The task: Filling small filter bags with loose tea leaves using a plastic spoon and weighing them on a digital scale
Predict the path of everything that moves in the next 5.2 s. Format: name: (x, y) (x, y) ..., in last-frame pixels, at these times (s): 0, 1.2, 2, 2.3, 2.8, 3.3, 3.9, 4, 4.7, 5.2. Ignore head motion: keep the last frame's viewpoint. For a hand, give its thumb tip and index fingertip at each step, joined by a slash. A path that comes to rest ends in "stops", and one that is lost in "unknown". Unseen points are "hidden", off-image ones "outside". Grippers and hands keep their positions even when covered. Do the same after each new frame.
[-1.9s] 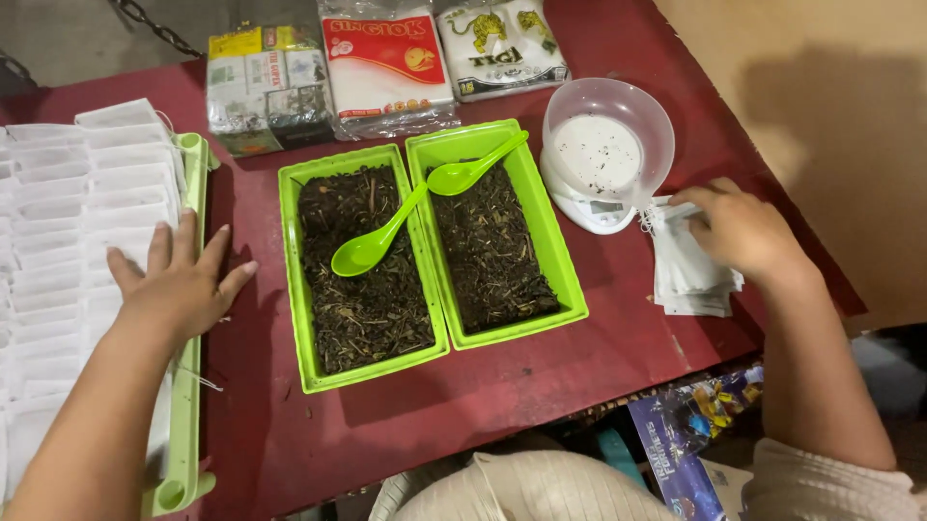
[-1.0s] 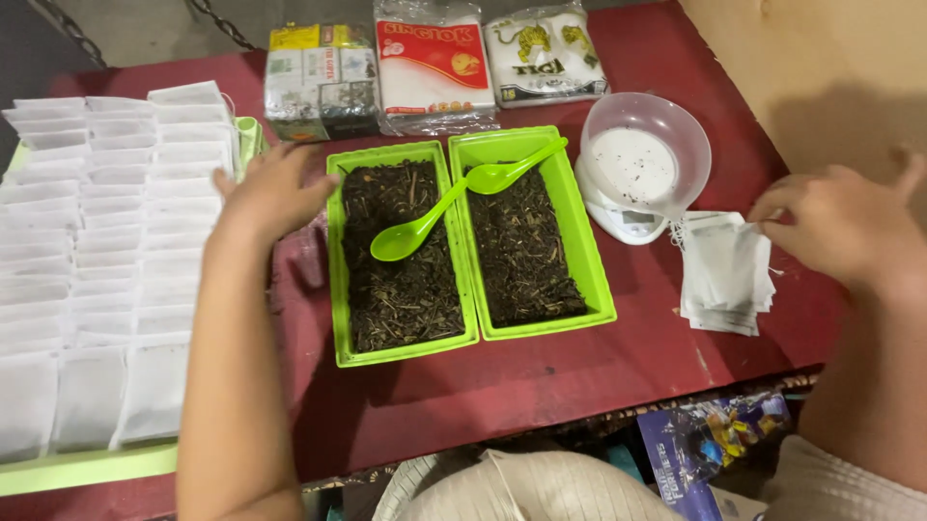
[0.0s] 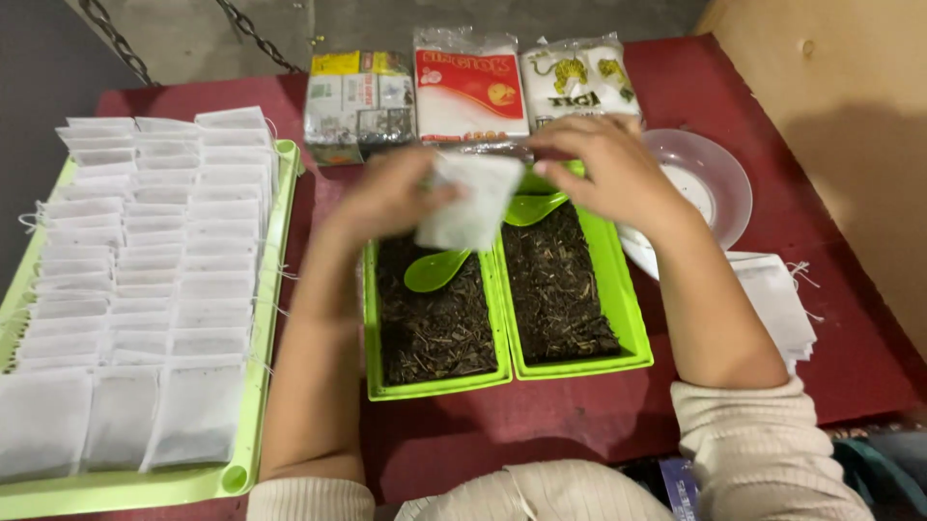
white filter bag: (469, 200) (412, 172) (489, 203) (499, 213) (487, 228) (497, 240) (499, 237) (499, 227) (486, 221) (484, 231)
left hand: (466, 209)/(458, 190) (399, 166)/(404, 155) (490, 201)/(495, 172) (484, 200)/(489, 184) (491, 208)/(481, 201) (475, 227)/(478, 213) (484, 234)/(480, 221) (484, 232)/(486, 222) (468, 213)/(472, 206) (474, 233)/(472, 223)
right hand: (540, 167)/(529, 148) (544, 178)/(536, 173) (525, 174)/(520, 174) (520, 184)/(520, 182) (517, 219)/(513, 198) (526, 219)/(527, 212) (509, 229)/(510, 210) (511, 223)/(513, 216) (508, 221)/(505, 210) (510, 225)/(516, 216)

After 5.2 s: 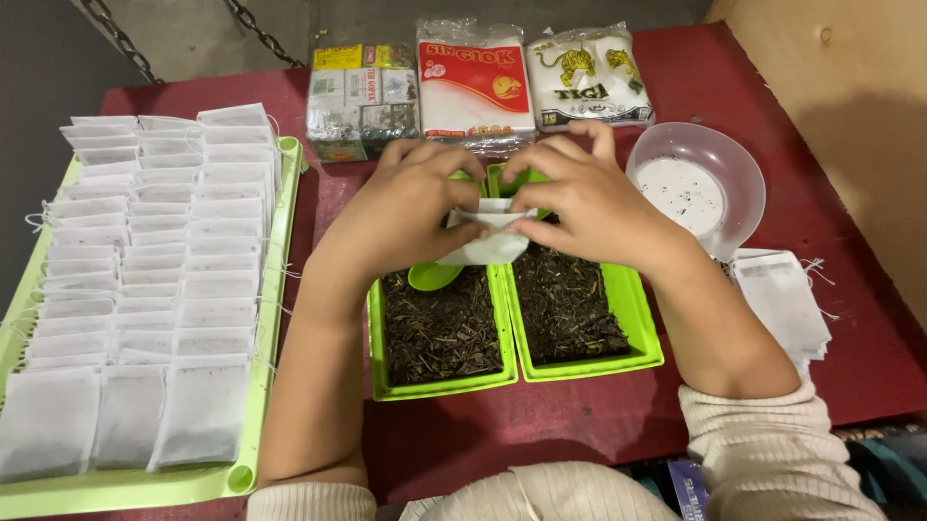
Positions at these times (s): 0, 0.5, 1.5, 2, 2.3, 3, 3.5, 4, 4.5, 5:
white filter bag: (487, 233) (488, 231) (478, 222) (474, 230) (475, 234) (478, 226) (474, 218) (483, 185) (497, 200) (412, 160)
left hand: (476, 235)/(475, 224) (469, 231)/(466, 224) (452, 209)/(454, 209) (455, 228)/(462, 220) (458, 235)/(463, 225) (458, 225)/(471, 215) (467, 204)/(481, 201) (496, 231)/(491, 114) (492, 242)/(521, 137) (447, 183)/(434, 107)
right hand: (513, 226)/(519, 217) (511, 233)/(518, 220) (504, 223)/(510, 217) (496, 226)/(499, 218) (494, 228)/(499, 219) (500, 216)/(503, 209) (505, 215)/(510, 214) (495, 221)/(482, 208) (499, 227)/(497, 195) (508, 236)/(493, 204)

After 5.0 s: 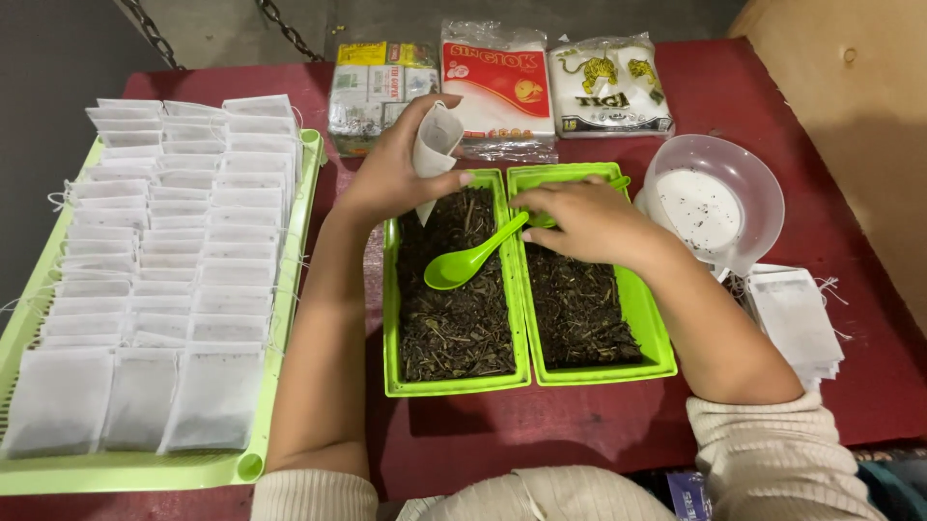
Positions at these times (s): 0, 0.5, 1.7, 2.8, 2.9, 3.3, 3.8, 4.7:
white filter bag: (435, 156) (437, 153) (439, 159) (453, 209) (452, 211) (424, 173) (421, 158) (439, 194)
green plastic spoon: (474, 256) (487, 245) (488, 247) (506, 184) (501, 193) (518, 170) (477, 265) (530, 180)
left hand: (468, 181)/(459, 105) (474, 184)/(464, 109) (466, 193)/(467, 117) (461, 256)/(477, 159) (462, 254)/(494, 189) (446, 213)/(451, 167) (452, 195)/(446, 118) (447, 240)/(465, 163)
right hand: (524, 238)/(510, 205) (527, 233)/(509, 231) (519, 209)/(505, 205) (541, 227)/(542, 209) (543, 235)/(533, 239) (603, 155)/(590, 155) (500, 242)/(491, 238) (605, 119)/(594, 114)

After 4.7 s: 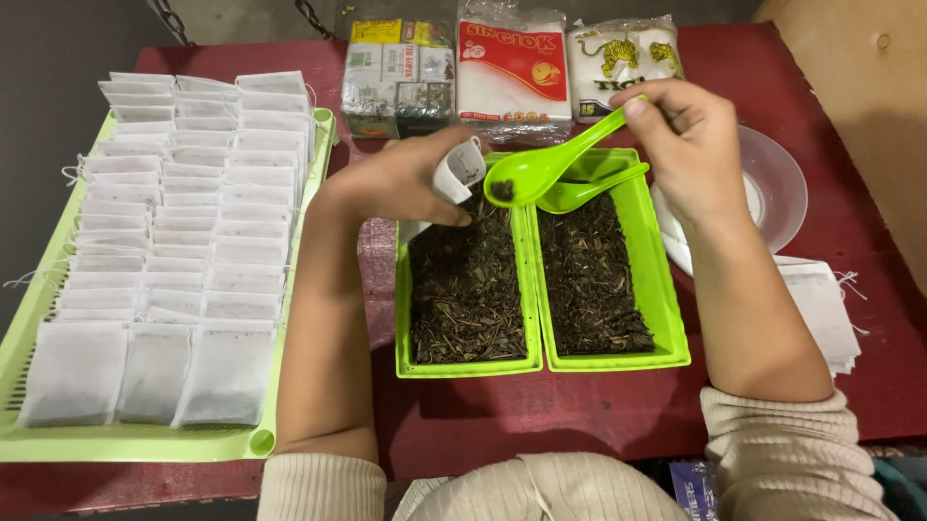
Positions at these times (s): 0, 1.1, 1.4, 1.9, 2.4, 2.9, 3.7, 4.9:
white filter bag: (453, 177) (437, 153) (442, 153) (445, 157) (445, 181) (453, 196) (464, 224) (439, 157)
green plastic spoon: (553, 161) (507, 247) (502, 253) (505, 260) (533, 202) (556, 160) (526, 188) (510, 259)
left hand: (460, 223)/(480, 146) (467, 195)/(475, 119) (469, 196)/(476, 124) (466, 200)/(475, 129) (450, 226)/(464, 155) (457, 246)/(479, 162) (476, 260)/(514, 191) (463, 195)/(460, 135)
right hand: (627, 101)/(616, 97) (518, 226)/(519, 231) (511, 237)/(508, 234) (518, 219)/(510, 215) (579, 151)/(572, 138) (621, 114)/(620, 102) (578, 247)/(561, 247) (519, 216)/(515, 211)

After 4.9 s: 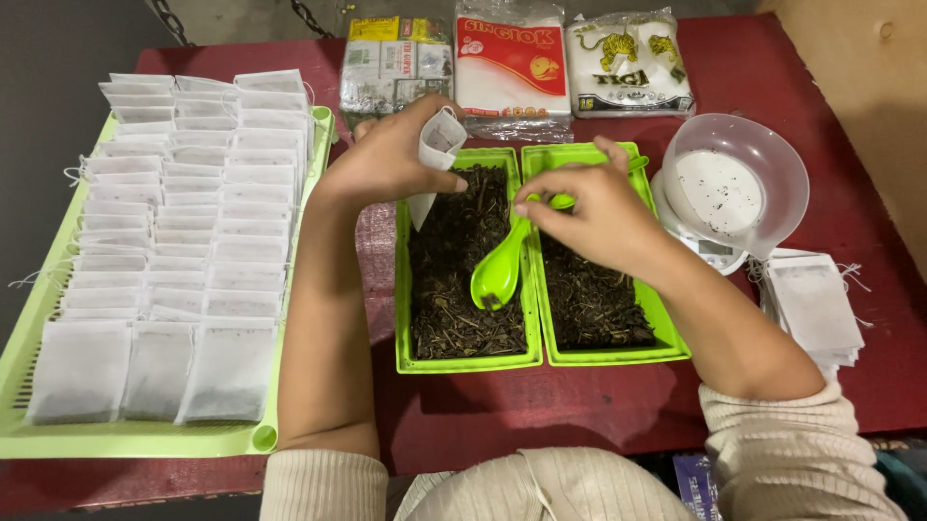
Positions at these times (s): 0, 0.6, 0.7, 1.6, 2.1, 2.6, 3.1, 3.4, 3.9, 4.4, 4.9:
white filter bag: (437, 152) (461, 188) (467, 200) (449, 184) (438, 166) (528, 170) (523, 180) (524, 208) (521, 224) (519, 211) (522, 200)
green plastic spoon: (508, 253) (553, 152) (555, 145) (534, 148) (502, 190) (497, 198) (490, 207) stops
left hand: (461, 191)/(458, 130) (469, 233)/(487, 165) (482, 244)/(497, 144) (473, 225)/(493, 149) (463, 206)/(468, 138) (579, 209)/(524, 124) (497, 210)/(501, 144) (512, 243)/(510, 178) (513, 255)/(505, 230) (509, 247)/(503, 233) (512, 246)/(506, 231)
right hand: (517, 211)/(514, 206) (619, 113)/(623, 112) (621, 108)/(625, 111) (602, 139)/(605, 136) (551, 156)/(550, 136) (523, 209)/(523, 183) (540, 188)/(530, 173) (535, 231)/(525, 216) (527, 247)/(519, 218) (529, 243)/(526, 220) (522, 245)/(517, 232)

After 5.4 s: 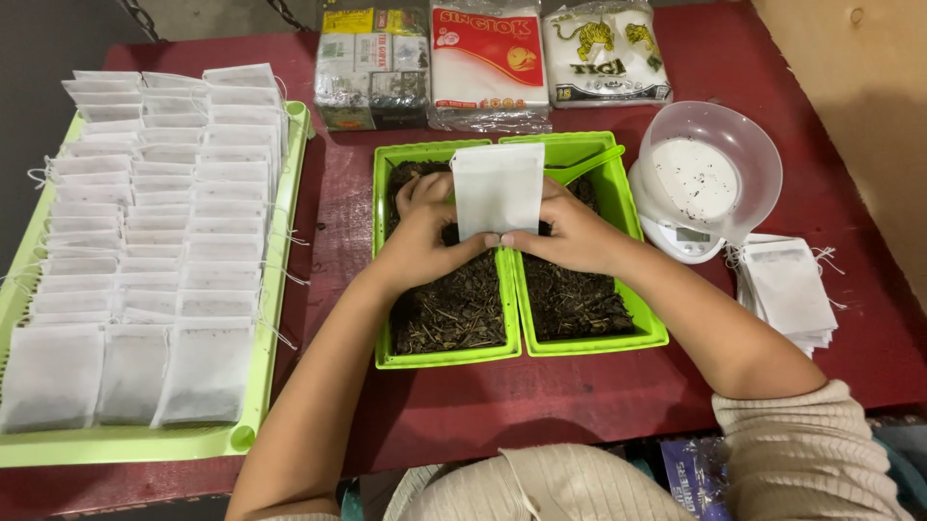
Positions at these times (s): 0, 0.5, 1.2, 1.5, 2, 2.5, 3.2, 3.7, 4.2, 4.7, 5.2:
white filter bag: (498, 192) (505, 205) (501, 197) (506, 199) (517, 198) (508, 182) (520, 187) (516, 185) (518, 189) (501, 182) (503, 185)
left hand: (489, 241)/(491, 231) (496, 250)/(494, 229) (488, 241)/(487, 227) (489, 244)/(493, 227) (494, 240)/(487, 230) (493, 235)/(489, 221) (478, 214)/(469, 208) (487, 224)/(477, 215) (489, 228)/(482, 226) (489, 229)/(487, 216) (495, 239)/(491, 217)
right hand: (501, 238)/(493, 228) (505, 249)/(498, 239) (502, 238)/(515, 237) (510, 237)/(525, 238) (510, 235)/(502, 224) (510, 236)/(501, 217) (521, 225)/(513, 197) (520, 227)/(513, 195) (518, 232)/(509, 193) (511, 231)/(502, 212) (510, 237)/(506, 220)

